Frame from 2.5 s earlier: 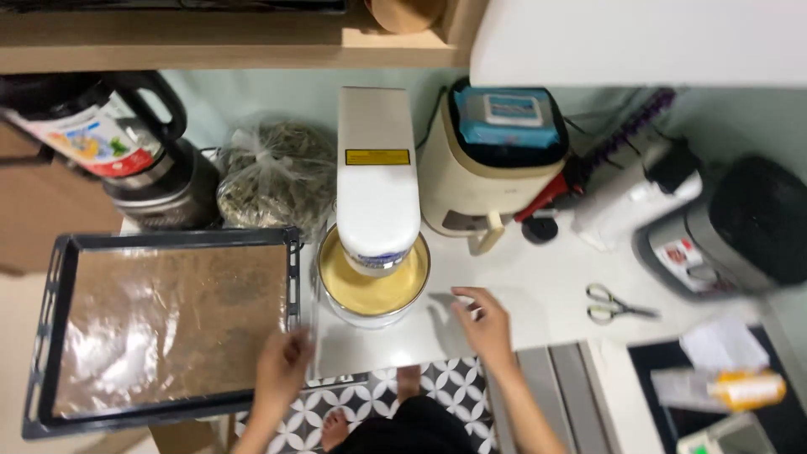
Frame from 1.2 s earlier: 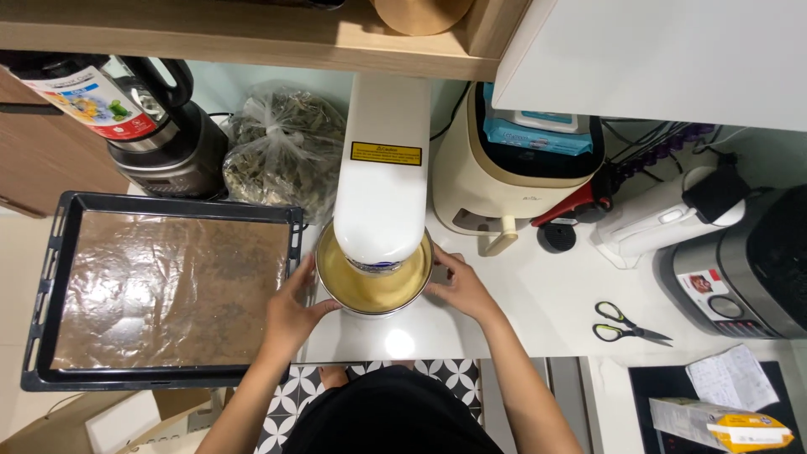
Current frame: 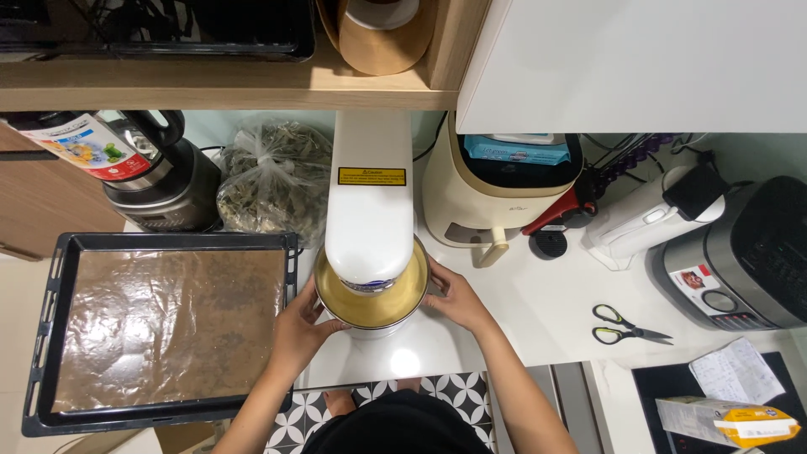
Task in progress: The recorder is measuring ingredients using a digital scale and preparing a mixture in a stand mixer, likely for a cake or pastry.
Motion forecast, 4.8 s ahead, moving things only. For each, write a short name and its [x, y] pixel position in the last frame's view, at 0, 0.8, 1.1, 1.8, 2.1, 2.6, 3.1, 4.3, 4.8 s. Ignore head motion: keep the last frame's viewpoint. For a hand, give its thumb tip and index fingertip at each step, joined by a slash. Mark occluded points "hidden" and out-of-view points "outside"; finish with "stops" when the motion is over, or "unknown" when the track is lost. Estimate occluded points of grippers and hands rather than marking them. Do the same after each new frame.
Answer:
right hand: [416, 303]/[423, 252] [408, 304]/[415, 249] [409, 309]/[416, 252] [408, 307]/[415, 241] [409, 307]/[415, 244] [412, 216]/[412, 208] [400, 193]/[404, 193] [396, 198]/[407, 199] [397, 197]/[403, 203]

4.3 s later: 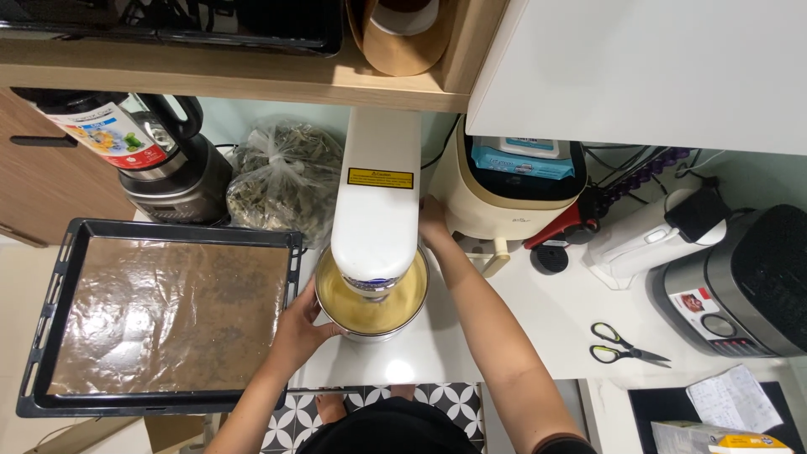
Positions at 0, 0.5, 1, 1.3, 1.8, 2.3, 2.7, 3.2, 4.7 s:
left hand: [349, 330]/[324, 266] [350, 329]/[327, 265] [353, 330]/[327, 267] [355, 339]/[329, 269] [362, 339]/[330, 270] [361, 339]/[331, 275] [362, 339]/[329, 282] [359, 332]/[327, 269] [354, 334]/[322, 276]
right hand: [402, 205]/[413, 207] [403, 204]/[409, 210] [411, 213]/[410, 209] [447, 279]/[441, 257] [409, 336]/[437, 270] [414, 332]/[434, 267] [415, 328]/[433, 262] [411, 326]/[433, 264] [409, 326]/[426, 260]

